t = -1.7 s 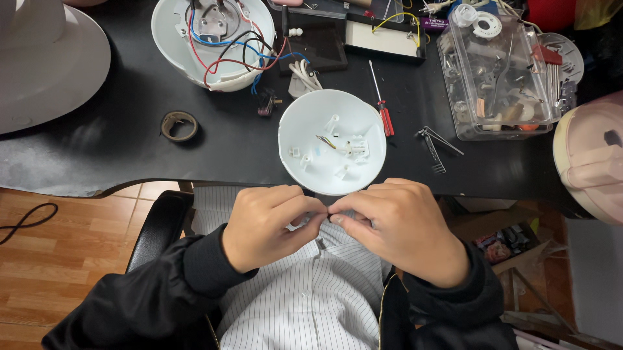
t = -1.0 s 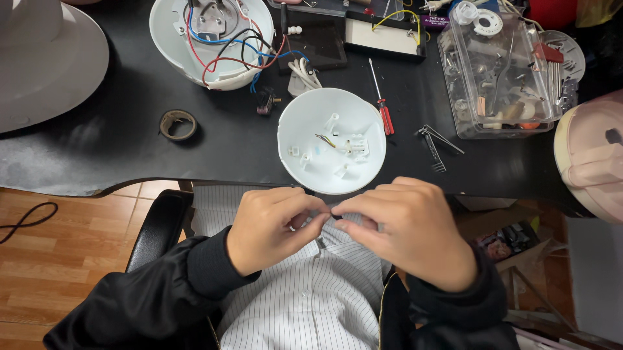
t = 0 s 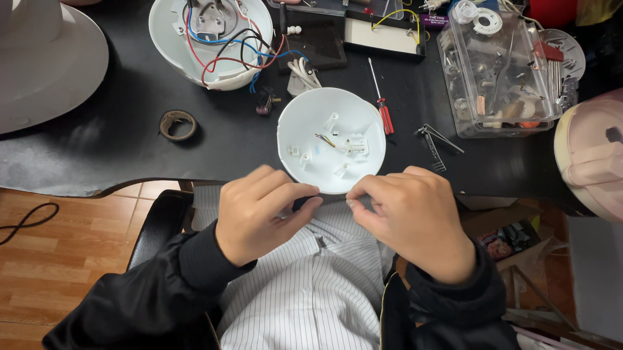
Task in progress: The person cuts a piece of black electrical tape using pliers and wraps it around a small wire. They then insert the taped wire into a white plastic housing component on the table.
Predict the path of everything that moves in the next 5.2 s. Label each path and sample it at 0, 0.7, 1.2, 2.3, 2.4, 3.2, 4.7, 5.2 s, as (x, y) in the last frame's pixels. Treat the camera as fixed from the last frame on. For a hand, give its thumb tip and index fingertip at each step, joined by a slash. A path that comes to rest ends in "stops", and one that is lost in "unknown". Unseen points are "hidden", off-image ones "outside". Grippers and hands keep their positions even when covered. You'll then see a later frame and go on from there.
small piece of black electrical tape: (333, 197) (337, 197) (346, 196) (350, 194) (350, 194) hidden hidden hidden
white cable with red and black wires: hidden hidden hidden hidden hidden hidden (222, 91) (252, 83)
left hand: (319, 192)/(312, 193) (328, 191)/(321, 188) (337, 185)/(338, 190) (338, 187)/(334, 189) (341, 188)/(335, 190) (249, 41)/(248, 33) (314, 78)/(313, 95) (328, 103)/(324, 109)
right hand: (363, 196)/(360, 204) (359, 192)/(362, 204) (360, 192)/(366, 204) (361, 195)/(367, 188) (358, 196)/(361, 190) (367, 183)/(370, 181) (330, 150)/(323, 135) (338, 142)/(336, 143)

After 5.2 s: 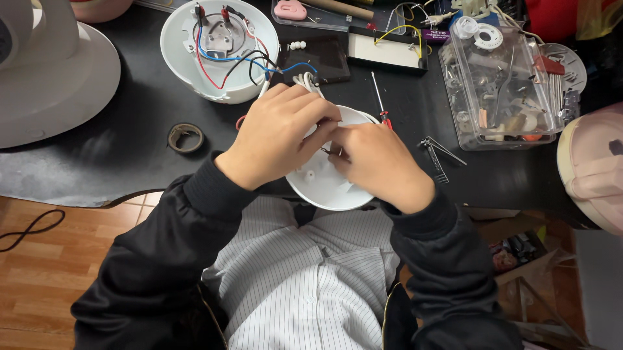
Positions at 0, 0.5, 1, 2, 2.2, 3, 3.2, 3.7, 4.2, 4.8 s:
left hand: (332, 117)/(329, 122) (328, 134)/(331, 135) (317, 123)/(318, 113) (333, 146)/(333, 149) (322, 142)/(324, 142) (328, 143)/(342, 125) (331, 143)/(345, 124) (335, 143)/(347, 119) (336, 144)/(348, 119) (334, 144)/(341, 123)
right hand: (341, 154)/(340, 155) (343, 155)/(344, 152) (339, 154)/(322, 144) (341, 152)/(347, 151) (340, 150)/(342, 148) (338, 149)/(347, 147) (339, 147)/(347, 146) (345, 143)/(346, 136) stops

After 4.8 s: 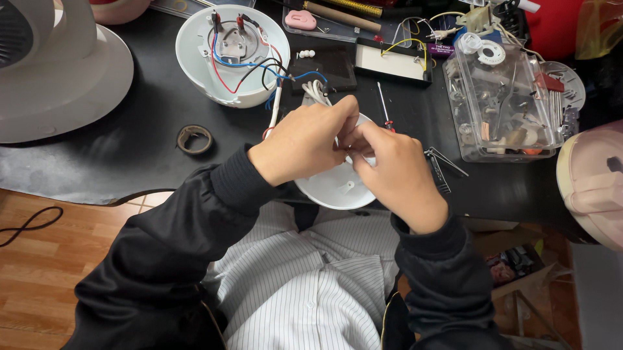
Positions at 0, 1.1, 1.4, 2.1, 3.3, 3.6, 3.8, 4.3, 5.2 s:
white plastic bowl-shaped housing: (338, 165) (353, 165) stops
left hand: (339, 151)/(348, 130) (338, 154)/(352, 134) (339, 154)/(351, 134) (341, 156)/(349, 134) (343, 160)/(352, 132) (339, 155)/(335, 150) (337, 154)/(338, 149) (344, 156)/(344, 152) (335, 148)/(335, 143)
right hand: (354, 151)/(351, 144) (356, 153)/(360, 150) (354, 152)/(357, 150) (352, 154)/(356, 153) (350, 151)/(362, 155) (353, 151)/(361, 153) (354, 152)/(362, 155) (364, 160)/(362, 151) (369, 154)/(372, 153)

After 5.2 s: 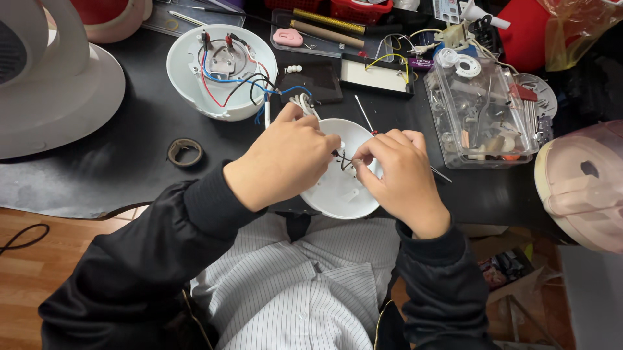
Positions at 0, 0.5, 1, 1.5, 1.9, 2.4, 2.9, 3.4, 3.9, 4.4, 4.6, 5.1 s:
white cable with red and black wires: (268, 118) (271, 120) (271, 121) (272, 122) (274, 123) (282, 116) (279, 124) stops
left hand: (324, 158)/(324, 153) (326, 158)/(331, 151) (335, 162)/(340, 155) (343, 169)/(340, 164) (344, 168)/(341, 162) (353, 155)/(351, 150) (341, 164)/(350, 165) (341, 161)/(344, 165) (343, 164)/(344, 162) (344, 169)/(347, 165) stops
right hand: (357, 163)/(359, 162) (354, 167)/(362, 167) (355, 167)/(363, 167) (353, 166)/(361, 168) (357, 166)/(363, 169) (364, 158)/(372, 162) (364, 163)/(374, 172) (360, 163)/(369, 170) (360, 169)/(364, 169) (364, 176)/(364, 169) (368, 171)/(362, 167) (371, 168)/(364, 167)

